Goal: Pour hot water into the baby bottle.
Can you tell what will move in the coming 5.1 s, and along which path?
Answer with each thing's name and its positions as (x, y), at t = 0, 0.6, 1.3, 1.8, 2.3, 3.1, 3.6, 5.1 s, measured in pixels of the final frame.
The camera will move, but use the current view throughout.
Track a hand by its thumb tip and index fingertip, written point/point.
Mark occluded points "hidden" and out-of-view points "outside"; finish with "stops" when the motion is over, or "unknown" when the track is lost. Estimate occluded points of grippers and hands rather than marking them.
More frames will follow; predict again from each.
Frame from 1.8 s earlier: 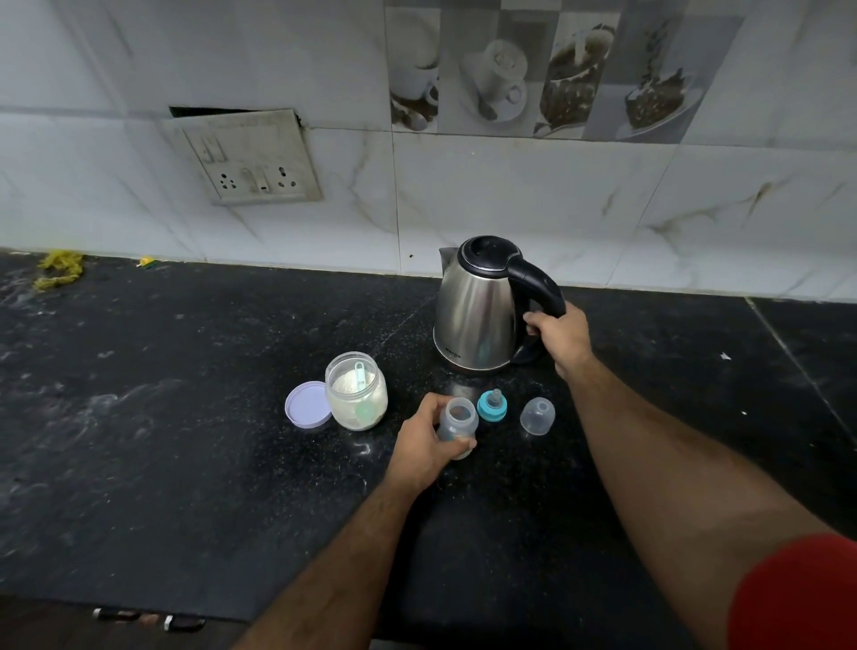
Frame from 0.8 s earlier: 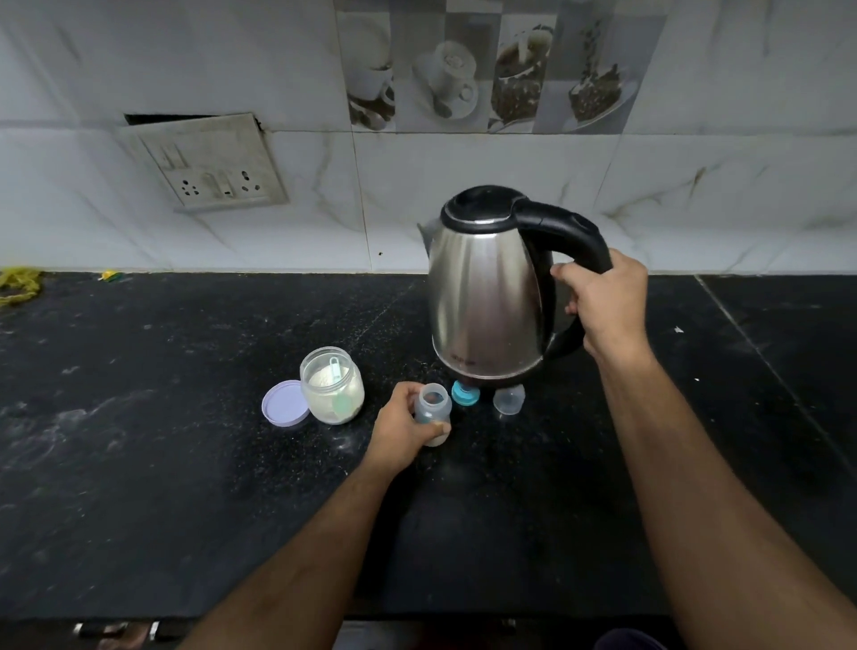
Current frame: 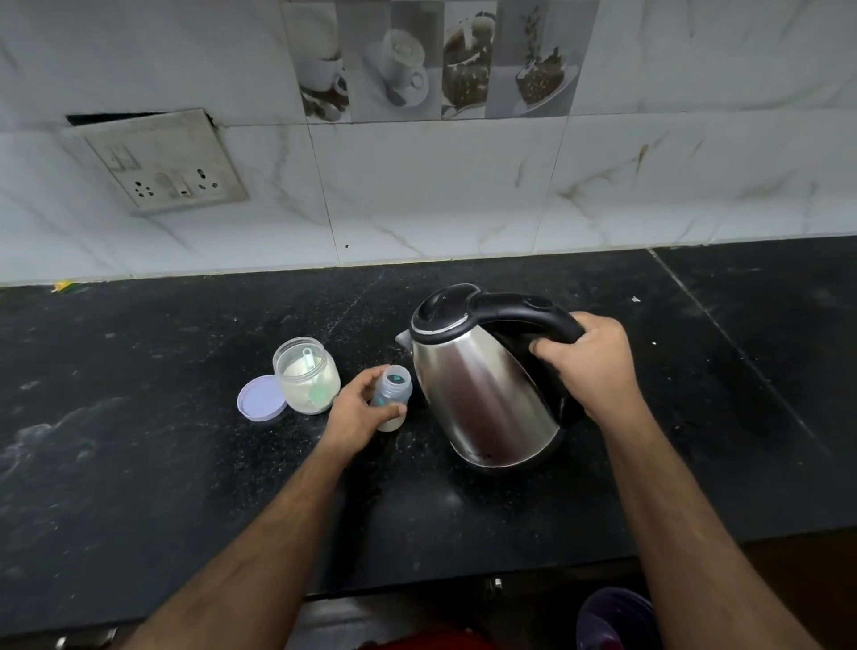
steel electric kettle with black handle: (482, 378) (490, 379) (490, 372) (492, 368) (492, 361) (495, 354) stops
left hand: (405, 415)/(393, 372) (399, 421)/(387, 389) (399, 420)/(388, 387) (400, 417)/(387, 385) stops
right hand: (535, 347)/(540, 346) (515, 332)/(521, 328) (506, 321)/(516, 320) (509, 318)/(521, 318) (510, 310)/(526, 311) (514, 299)/(529, 299) stops

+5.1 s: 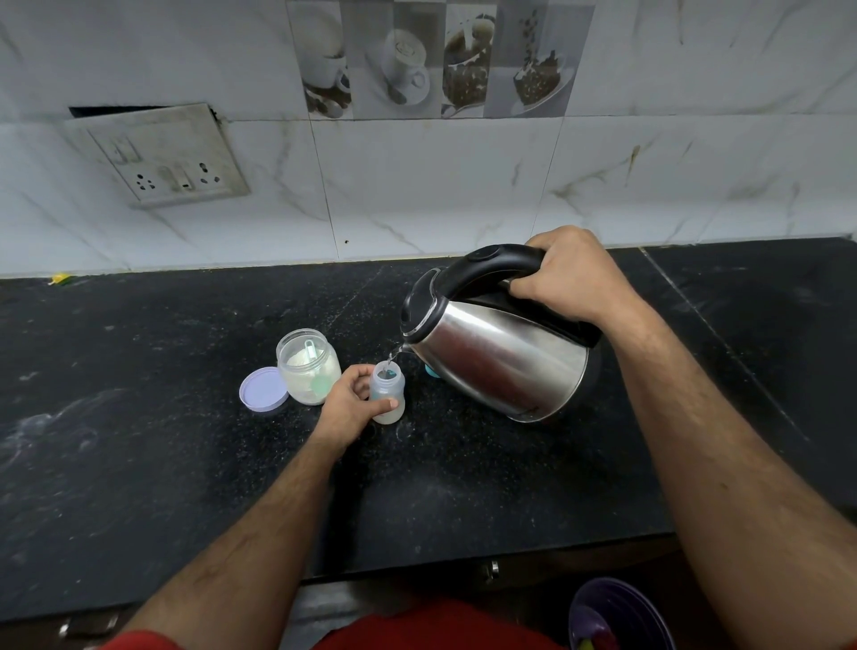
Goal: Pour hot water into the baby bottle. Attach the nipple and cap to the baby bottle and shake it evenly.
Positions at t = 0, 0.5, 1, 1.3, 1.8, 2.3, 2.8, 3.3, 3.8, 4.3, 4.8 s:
steel electric kettle with black handle: (498, 339) (498, 338) (494, 344) (489, 355) (483, 365) (471, 309) (435, 249) (423, 266) stops
translucent printed baby bottle: (387, 393) (386, 393) (386, 393) (387, 393) (388, 391) (388, 386) (389, 378) (393, 375) (395, 374) (393, 379) (397, 394)
left hand: (396, 409)/(382, 376) (395, 410)/(381, 376) (395, 411)/(381, 378) (396, 410)/(382, 377) (397, 407)/(384, 375) (397, 400)/(382, 369) (399, 391)/(382, 362) (405, 388)/(385, 360) (406, 387)/(388, 359) (404, 392)/(386, 363) (409, 408)/(390, 376)
right hand: (514, 286)/(527, 284) (515, 284)/(528, 282) (510, 292)/(524, 291) (503, 304)/(518, 302) (496, 313)/(508, 313) (518, 266)/(532, 264) (480, 229)/(492, 218) (469, 273)/(468, 247) (473, 277)/(473, 259) (495, 292)/(513, 277) (439, 378)/(452, 340)

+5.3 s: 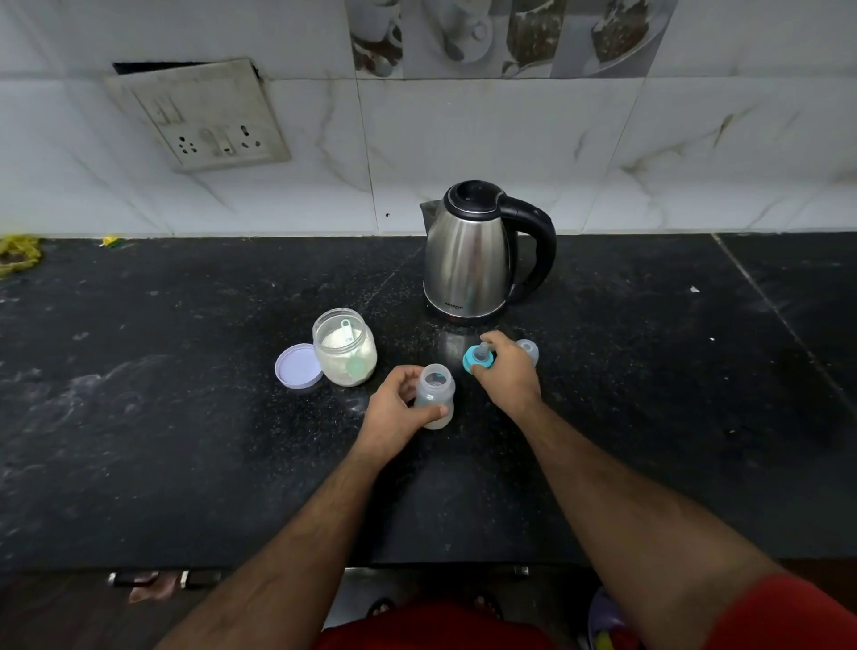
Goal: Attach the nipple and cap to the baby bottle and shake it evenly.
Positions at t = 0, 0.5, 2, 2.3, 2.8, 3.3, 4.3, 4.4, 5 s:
translucent printed baby bottle: (435, 397) (448, 399) (448, 407) stops
bottle nipple with turquoise ring: (478, 358) (478, 367) (448, 380) stops
left hand: (447, 413)/(429, 376) (462, 419)/(446, 381) (457, 422)/(443, 389) stops
right hand: (477, 366)/(481, 340) (471, 381)/(478, 344) (440, 396)/(453, 371) (441, 396)/(445, 353) (446, 409)/(439, 356) (441, 410)/(433, 364) (437, 405)/(440, 370) (440, 404)/(438, 374) (433, 396)/(441, 374)

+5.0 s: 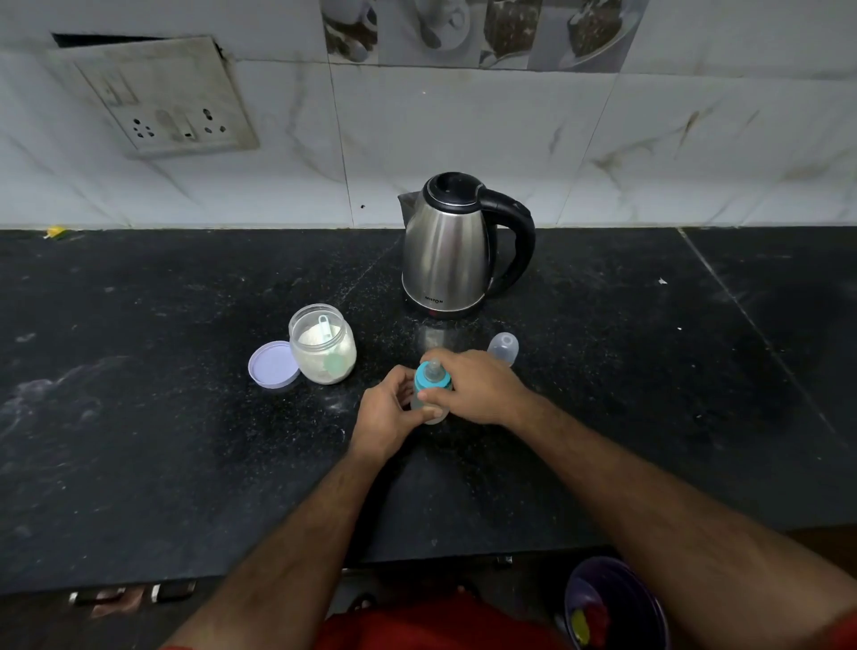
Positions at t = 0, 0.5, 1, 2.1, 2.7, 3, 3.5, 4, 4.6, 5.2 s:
translucent printed baby bottle: (431, 403) (429, 406) (435, 402) (437, 401) (435, 403) (435, 403) (435, 402) (434, 404) (525, 395) (543, 392)
bottle nipple with turquoise ring: (433, 375) (434, 375) (436, 375) (438, 375) (436, 381) (437, 380) (438, 379) (441, 382) (550, 352) (577, 340)
clear dome bottle cap: (502, 350) (502, 350) (507, 352) (461, 348) (442, 374) (440, 371) (439, 370) (442, 373) (571, 342) (609, 336)
left hand: (438, 416)/(425, 388) (439, 416)/(427, 388) (444, 417)/(430, 385) (445, 416)/(429, 373) (438, 413)/(427, 374) (437, 413)/(427, 377) (424, 416)/(416, 372) (404, 434)/(397, 403) (441, 473)/(416, 414) (434, 467)/(415, 416)
right hand: (417, 391)/(424, 369) (414, 389)/(429, 368) (506, 350)/(512, 311) (451, 357)/(457, 316) (439, 387)/(436, 350) (437, 387)/(435, 352) (437, 401)/(444, 332) (424, 405)/(444, 363) (536, 370)/(579, 309) (571, 357)/(600, 309)

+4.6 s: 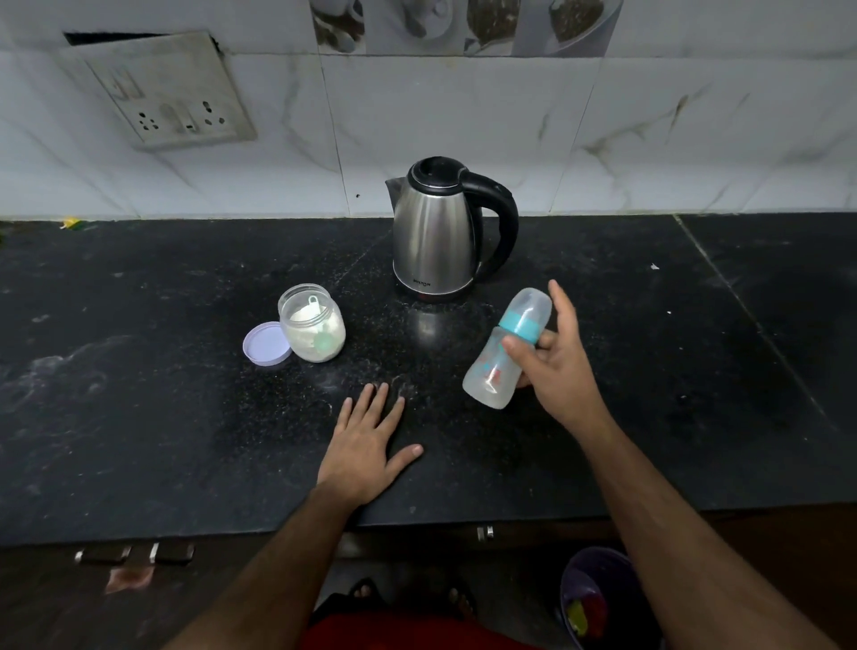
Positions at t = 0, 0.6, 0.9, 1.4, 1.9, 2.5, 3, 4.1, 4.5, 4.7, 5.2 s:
translucent printed baby bottle: (497, 366) (508, 358) (509, 377) (491, 420) (531, 352) (511, 376) (513, 365) (498, 416) (499, 414) (523, 361) (520, 390)
bottle nipple with turquoise ring: (521, 324) (540, 307) (534, 318) (501, 354) (564, 296) (530, 310) (545, 308) (510, 348) (510, 346) (554, 302) (537, 319)
clear dome bottle cap: (529, 307) (551, 290) (543, 299) (504, 329) (574, 281) (537, 290) (556, 291) (515, 324) (515, 321) (564, 288) (541, 299)
right hand: (506, 340)/(551, 283) (533, 323)/(563, 279) (523, 333)/(553, 284) (493, 372)/(513, 304) (560, 311)/(570, 272) (532, 324)/(545, 276) (542, 322)/(554, 285) (507, 352)/(524, 302) (510, 357)/(521, 301) (559, 310)/(562, 281) (541, 334)/(542, 289)

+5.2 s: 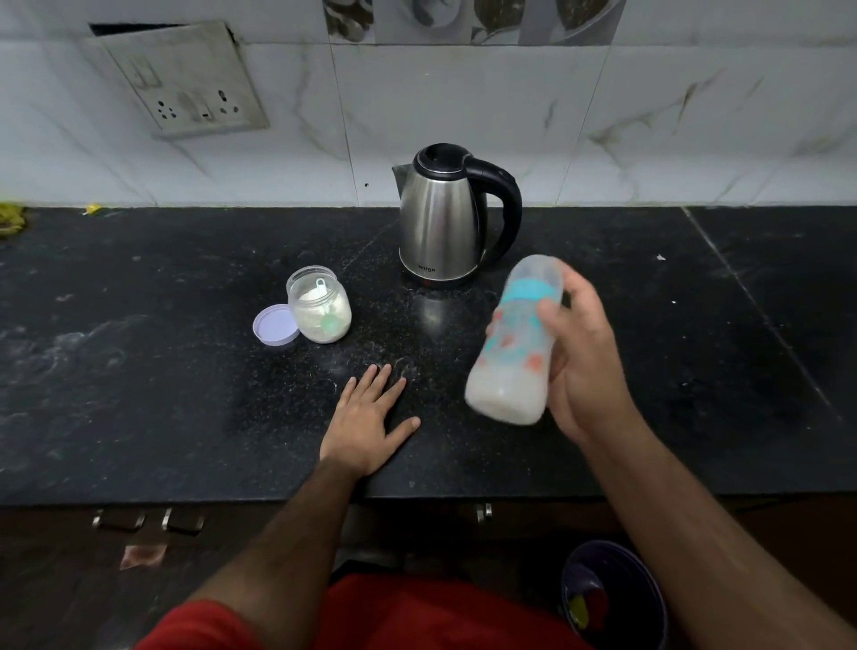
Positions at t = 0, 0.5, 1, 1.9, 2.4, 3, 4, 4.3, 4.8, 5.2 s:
translucent printed baby bottle: (514, 359) (498, 363) (520, 333) (519, 346) (504, 364) (525, 330) (523, 338) (517, 356) (510, 342) (505, 366)
bottle nipple with turquoise ring: (532, 291) (515, 297) (551, 275) (537, 280) (523, 296) (556, 266) (554, 277) (533, 287) (542, 279) (526, 297)
clear dome bottle cap: (536, 271) (521, 277) (559, 259) (544, 263) (529, 274) (566, 248) (563, 261) (539, 266) (552, 260) (532, 275)
right hand: (533, 302)/(538, 263) (512, 309)/(526, 268) (548, 293)/(556, 254) (537, 299)/(537, 258) (531, 314)/(535, 264) (557, 283)/(561, 245) (552, 284)/(563, 255) (533, 299)/(541, 257) (543, 296)/(553, 254) (531, 313)/(540, 262)

